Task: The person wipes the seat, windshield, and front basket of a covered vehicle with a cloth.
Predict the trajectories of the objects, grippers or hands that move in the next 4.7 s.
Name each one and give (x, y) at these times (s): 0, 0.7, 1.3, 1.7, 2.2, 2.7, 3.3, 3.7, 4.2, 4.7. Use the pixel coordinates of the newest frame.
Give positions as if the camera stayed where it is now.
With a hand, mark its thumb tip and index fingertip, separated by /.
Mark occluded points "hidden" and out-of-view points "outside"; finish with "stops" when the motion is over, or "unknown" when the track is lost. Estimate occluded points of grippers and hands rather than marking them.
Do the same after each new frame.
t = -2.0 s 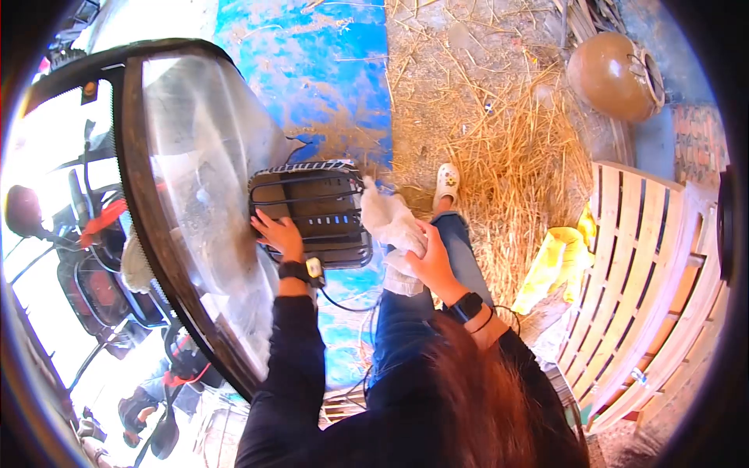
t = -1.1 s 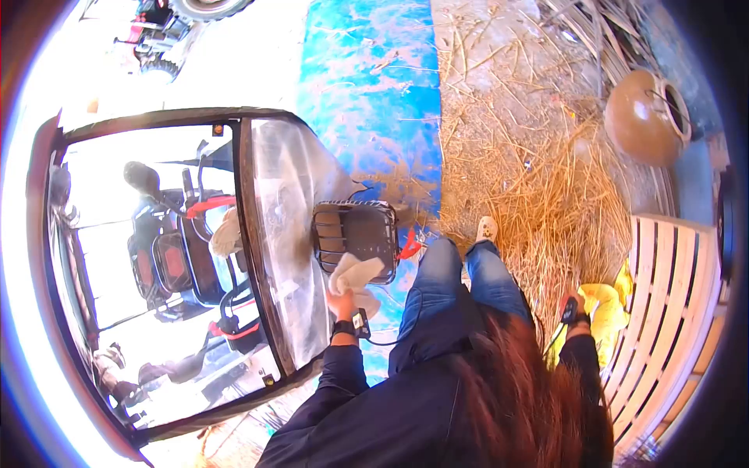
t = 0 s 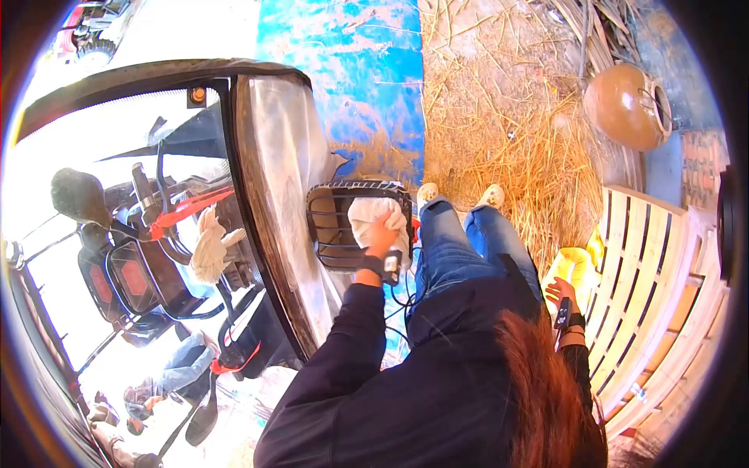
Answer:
off-white cleaning cloth: (376, 218) (356, 212) (316, 231) (330, 217) (342, 218) (381, 218) (335, 217) (347, 220) (333, 221) (386, 188)
left hand: (395, 227)/(391, 206) (382, 212)/(377, 197) (320, 242)/(305, 240) (363, 226)/(343, 208) (366, 225)/(355, 214) (395, 227)/(383, 226) (346, 226)/(324, 214) (370, 229)/(348, 214) (329, 222)/(323, 216) (405, 201)/(397, 190)
right hand: (557, 277)/(554, 276) (574, 253)/(570, 251) (570, 238)/(567, 234) (575, 261)/(572, 256) (560, 261)/(557, 255) (565, 362)/(556, 295) unknown

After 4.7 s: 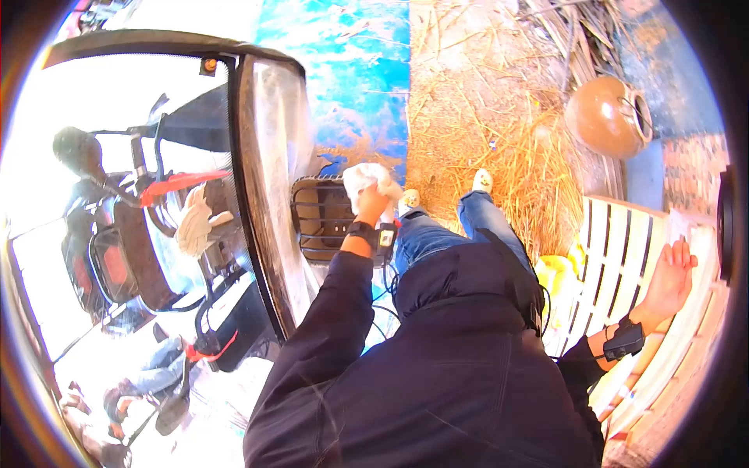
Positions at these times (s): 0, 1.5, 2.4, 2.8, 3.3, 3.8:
off-white cleaning cloth: (369, 183) (408, 183) (497, 136) (419, 138) (289, 167) (72, 229)
left hand: (386, 195)/(379, 185) (403, 234)/(395, 190) (507, 168)/(489, 136) (433, 163)/(428, 129) (310, 205)/(273, 191) (88, 282)/(60, 287)
right hand: (690, 274)/(692, 267) (462, 219)/(452, 204) (515, 130)/(502, 133) (437, 122)/(415, 106) (296, 105)/(269, 106) (58, 147)/(41, 169)

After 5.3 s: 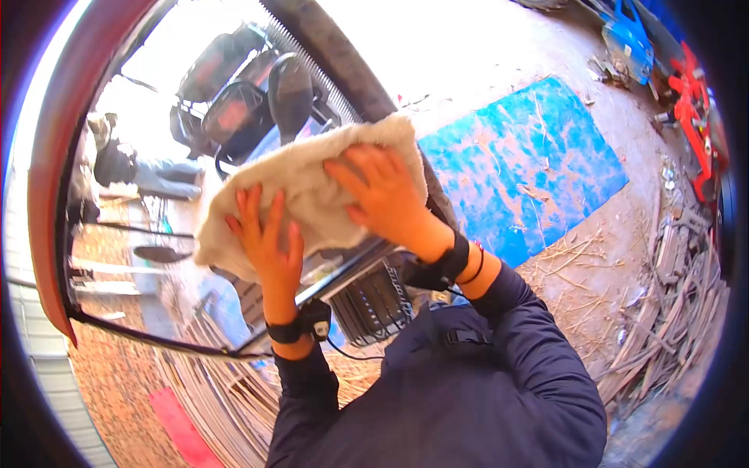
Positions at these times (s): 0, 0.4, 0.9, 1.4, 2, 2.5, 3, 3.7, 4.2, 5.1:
off-white cleaning cloth: (311, 194) (373, 253) (312, 306) (384, 251) (264, 339) (332, 289) (265, 339) (355, 268) (353, 270) (299, 346)
left hand: (296, 224)/(282, 192) (357, 277)/(354, 262) (300, 327)/(293, 318) (377, 270)/(371, 260) (253, 349)/(246, 343) (320, 302)/(313, 299) (255, 345)/(247, 339) (345, 282)/(340, 277) (344, 296)/(337, 286) (283, 359)/(282, 354)
right hand: (352, 208)/(333, 167) (405, 247)/(395, 242) (336, 303)/(325, 301) (418, 236)/(407, 231) (284, 331)/(267, 334) (377, 269)/(358, 268) (279, 327)/(264, 331) (394, 245)/(378, 245) (387, 250)/(371, 248) (328, 349)/(319, 345)

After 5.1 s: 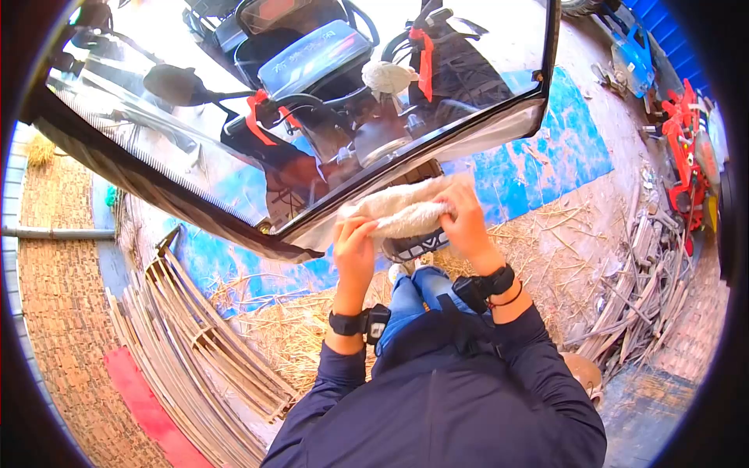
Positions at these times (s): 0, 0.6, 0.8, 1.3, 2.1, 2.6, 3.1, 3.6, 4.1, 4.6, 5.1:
off-white cleaning cloth: (405, 209) (360, 143) (356, 176) (337, 89) (349, 13) (441, 112) (484, 78) (452, 107) (422, 105) (262, 70) (327, 133)
left hand: (368, 236)/(375, 224) (293, 189)/(300, 162) (309, 214)/(311, 189) (296, 140)/(283, 103) (338, 37)/(303, 5) (414, 139)/(421, 107) (454, 91)/(480, 67) (423, 131)/(438, 107) (401, 122)/(403, 91) (209, 103)/(166, 69) (318, 158)/(280, 130)
right hand: (447, 211)/(440, 202) (401, 138)/(392, 117) (394, 179)/(386, 158) (372, 93)/(370, 48) (366, 25)/outside (450, 119)/(469, 91) (492, 85)/(514, 69) (458, 120)/(476, 96) (416, 129)/(440, 98) (290, 93)/(267, 48) (340, 158)/(331, 117)

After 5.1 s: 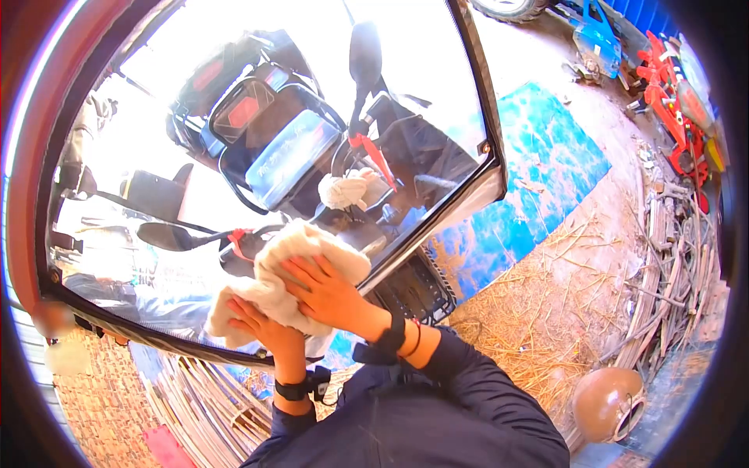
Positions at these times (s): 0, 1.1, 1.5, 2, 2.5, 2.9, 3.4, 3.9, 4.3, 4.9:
off-white cleaning cloth: (284, 284) (416, 173) (429, 190) (242, 295) (266, 245) (426, 177) (454, 219) (363, 290) (378, 268) (377, 271)
left hand: (286, 301)/(248, 289) (410, 183)/(417, 147) (414, 213)/(430, 180) (221, 316)/(188, 306) (256, 264)/(222, 241) (413, 205)/(422, 179) (432, 251)/(431, 245) (327, 315)/(339, 312) (342, 287)/(356, 283) (338, 285)/(349, 279)
right hand: (299, 304)/(279, 279) (417, 190)/(440, 146) (428, 207)/(456, 171) (255, 319)/(233, 284) (290, 273)/(274, 230) (449, 192)/(463, 167) (460, 204)/(475, 176) (378, 298)/(384, 268) (403, 268)/(408, 256) (398, 260)/(401, 244)

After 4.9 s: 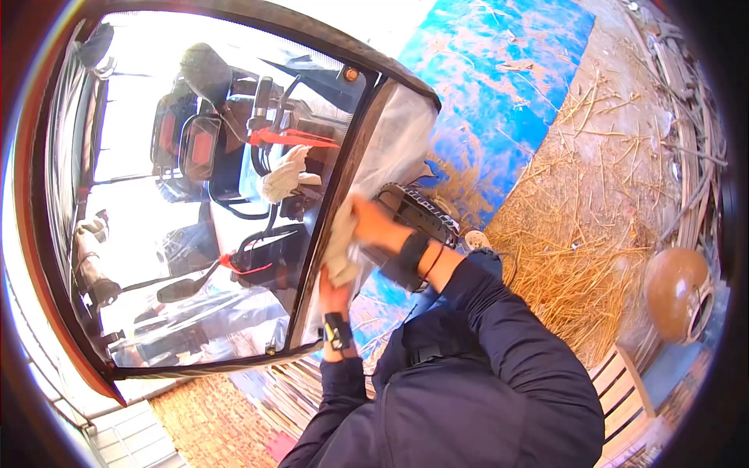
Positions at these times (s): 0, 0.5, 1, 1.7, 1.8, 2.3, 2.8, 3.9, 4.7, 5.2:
off-white cleaning cloth: (343, 240) (349, 237) (335, 295) (425, 285) (418, 265) (401, 218) (376, 205) (393, 218) (394, 215) (427, 239)
left hand: (322, 264)/(331, 254) (322, 266)/(331, 257) (323, 301)/(334, 293) (401, 311)/(402, 306) (399, 298)/(397, 291) (392, 257)/(383, 240) (379, 245)/(369, 232) (373, 247)/(371, 234) (378, 243)/(374, 230) (416, 269)/(409, 254)
right hand: (346, 227)/(344, 208) (362, 227)/(358, 215) (338, 283)/(329, 271) (434, 291)/(432, 277) (421, 270)/(414, 256) (410, 230)/(401, 218) (377, 212)/(373, 208) (397, 227)/(394, 222) (397, 225)/(393, 222) (429, 250)/(426, 241)

